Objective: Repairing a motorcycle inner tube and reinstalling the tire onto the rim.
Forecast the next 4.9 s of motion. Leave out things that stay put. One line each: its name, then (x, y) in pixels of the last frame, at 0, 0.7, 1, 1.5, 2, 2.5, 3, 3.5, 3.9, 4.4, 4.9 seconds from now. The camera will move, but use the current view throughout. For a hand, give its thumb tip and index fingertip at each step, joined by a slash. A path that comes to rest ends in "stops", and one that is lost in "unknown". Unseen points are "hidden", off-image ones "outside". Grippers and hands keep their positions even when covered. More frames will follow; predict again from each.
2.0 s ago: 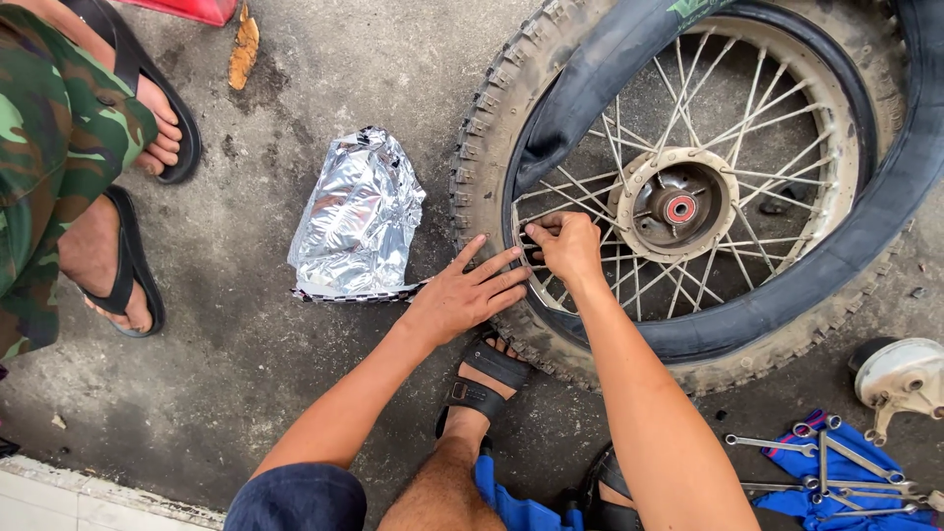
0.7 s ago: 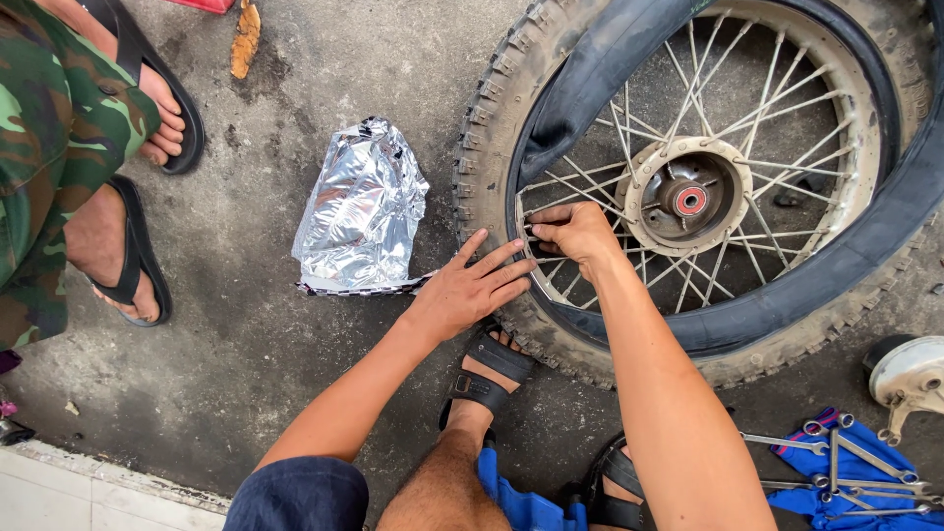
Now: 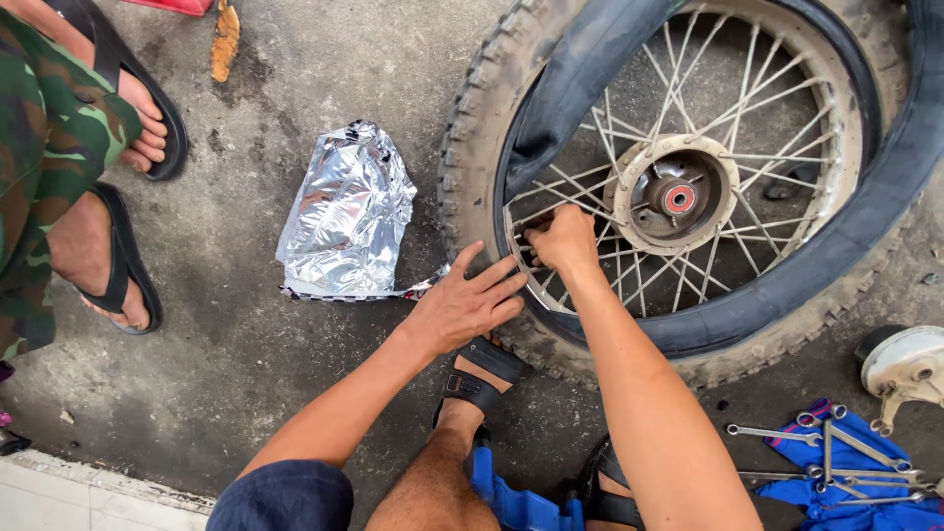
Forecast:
spoked motorcycle wheel with knobby tire: (676, 192) (657, 200) (656, 199) (649, 202) (652, 202) (653, 202) (654, 202) stops
left hand: (519, 304)/(515, 298) (478, 308)/(498, 302) (472, 300)/(490, 298) (491, 297)/(485, 299) (475, 298)/(487, 298) (472, 301)/(487, 297) (469, 303)/(488, 297) (472, 302)/(488, 298) (472, 301)/(487, 297) (474, 299)/(488, 297) (495, 308)/(511, 298)
right hand: (530, 236)/(533, 235) (519, 229)/(524, 233) (523, 236)/(528, 234) (512, 244)/(512, 233) (511, 246)/(507, 234) (508, 247)/(510, 233) (509, 242)/(510, 238) (509, 246)/(509, 236) (517, 238)/(517, 227) (528, 251)/(515, 215) (531, 269)/(518, 224)

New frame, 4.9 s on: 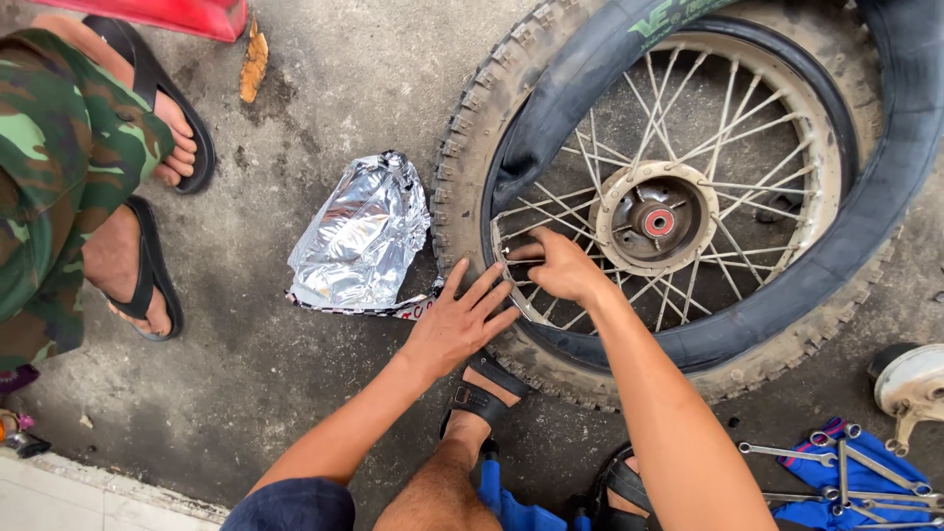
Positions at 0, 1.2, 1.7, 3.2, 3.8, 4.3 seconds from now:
spoked motorcycle wheel with knobby tire: (656, 214) (731, 146) (714, 145) (728, 154) (710, 155) (707, 162)
black inner tube with green lettering: (841, 254) (841, 254) (872, 202) outside (937, 188) (937, 169)
left hand: (496, 317)/(511, 307) (554, 282)/(589, 244) (573, 346)/(607, 275) (590, 314)/(590, 208) (550, 336)/(587, 276) (552, 340)/(563, 304)
right hand: (532, 280)/(520, 236) (595, 322)/(635, 273) (616, 356)/(645, 290) (603, 343)/(652, 285) (601, 364)/(629, 301) (602, 373)/(628, 342)

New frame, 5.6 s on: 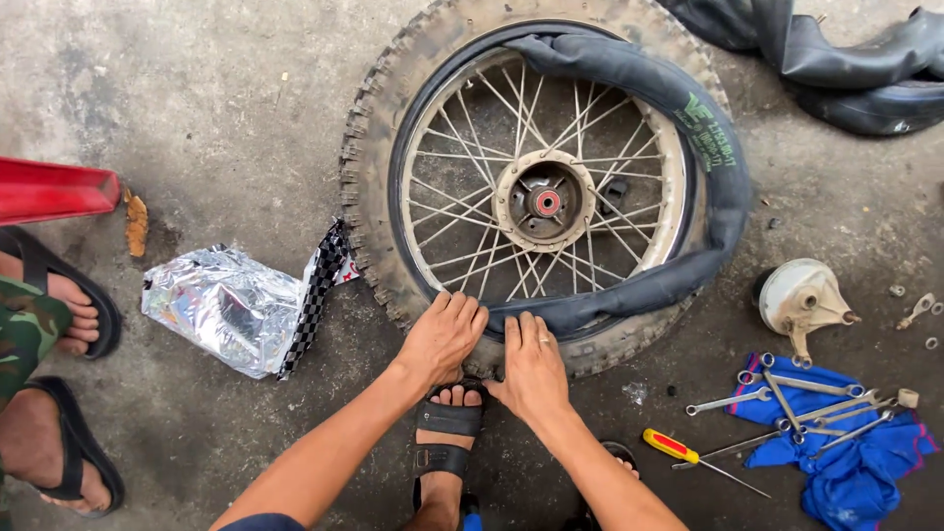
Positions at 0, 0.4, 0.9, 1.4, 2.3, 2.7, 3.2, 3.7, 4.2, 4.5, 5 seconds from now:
spoked motorcycle wheel with knobby tire: (543, 196) (545, 203) (544, 208) stops
black inner tube with green lettering: (718, 162) (707, 168) (703, 190) (697, 240) (701, 233) (679, 234) (667, 241) (654, 281) (647, 286) (639, 302) (623, 281)
left hand: (469, 330)/(476, 310) (478, 349)/(482, 338) (468, 340)/(469, 348) (470, 393)/(495, 310) (489, 347)/(490, 333) (483, 407)/(480, 374) (472, 406)/(472, 372) (438, 318)/(438, 322) (436, 365)/(472, 297) (439, 358)/(466, 310) (455, 369)/(459, 353)
right hand: (492, 386)/(511, 318) (510, 402)/(523, 344) (509, 391)/(517, 357) (608, 346)/(637, 323) (497, 397)/(516, 337) (508, 405)/(526, 360) (507, 417)/(528, 380) (601, 302)/(603, 278) (523, 301)/(531, 289) (469, 395)/(487, 323) (476, 409)/(496, 362)

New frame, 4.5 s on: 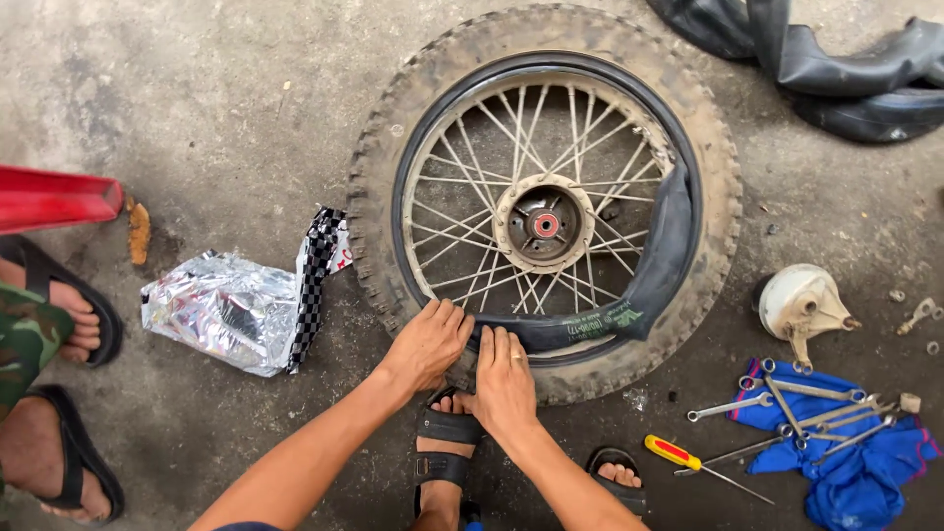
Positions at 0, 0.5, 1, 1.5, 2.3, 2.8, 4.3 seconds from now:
black inner tube with green lettering: (637, 307) (620, 286) (611, 307) (593, 311) (595, 314) (577, 321) (538, 355)
left hand: (438, 364)/(465, 317) (454, 376)/(458, 360) (429, 349)/(444, 316) (459, 351)/(468, 321) (454, 373)/(459, 357) (481, 388)/(488, 320) (466, 389)/(477, 334)
right hand: (468, 401)/(485, 330) (475, 416)/(495, 368) (559, 356)/(552, 341) (470, 408)/(489, 335) (489, 380)/(494, 356) (523, 354)/(526, 323) (579, 419)/(586, 349)

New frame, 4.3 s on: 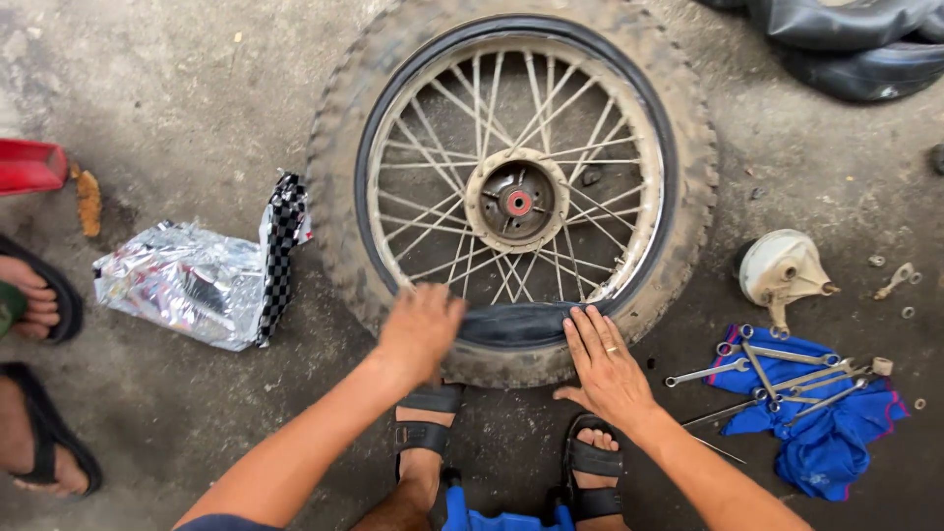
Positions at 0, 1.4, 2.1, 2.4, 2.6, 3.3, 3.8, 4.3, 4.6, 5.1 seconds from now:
spoked motorcycle wheel with knobby tire: (515, 195) (522, 207) (493, 191) (479, 180) (478, 182) (483, 180) (487, 184) (484, 182) (483, 189) (492, 183)
left hand: (443, 359)/(453, 304) (457, 391)/(476, 351) (304, 274)/(366, 255) (326, 160)/(332, 150) (356, 126)/(368, 104) (479, 116)/(444, 31) (493, 65)/(453, 43) (543, 89)/(543, 43) (571, 87)/(575, 77) (557, 101)/(559, 60)
right hand: (557, 387)/(564, 317) (551, 394)/(548, 360) (434, 251)/(432, 240) (434, 96)/(402, 32) (507, 45)/outside (553, 34)/outside (552, 39)/outside (606, 67)/outside (600, 72)/outside (603, 268)/(672, 254)

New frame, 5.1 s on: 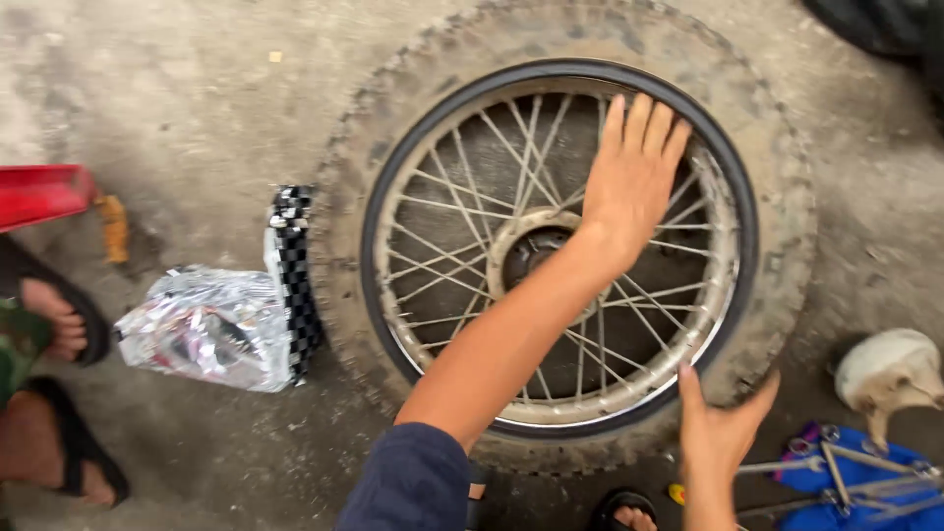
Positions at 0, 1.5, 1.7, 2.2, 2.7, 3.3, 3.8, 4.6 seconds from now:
spoked motorcycle wheel with knobby tire: (555, 254) (549, 248) (557, 251) (565, 263) (571, 250) (592, 208) (581, 206) (583, 206)
flat metal tire lever: (798, 525) (798, 525) (798, 525) (798, 525) (798, 525) (797, 521) (773, 379) (668, 329)
left hand: (651, 172)/(661, 120) (522, 488)/(531, 397) (526, 493)/(536, 399) (523, 487)/(542, 401) (526, 456)/(567, 409) (535, 433)/(554, 364) (542, 424)/(563, 379) (541, 417)/(560, 380)
right hand: (680, 374)/(769, 370) (773, 511)/(782, 510) (729, 505)/(733, 495) (730, 473)/(737, 470) (767, 527)/outside (794, 508)/(780, 511) (766, 353)/(775, 356) (682, 295)/(675, 292)

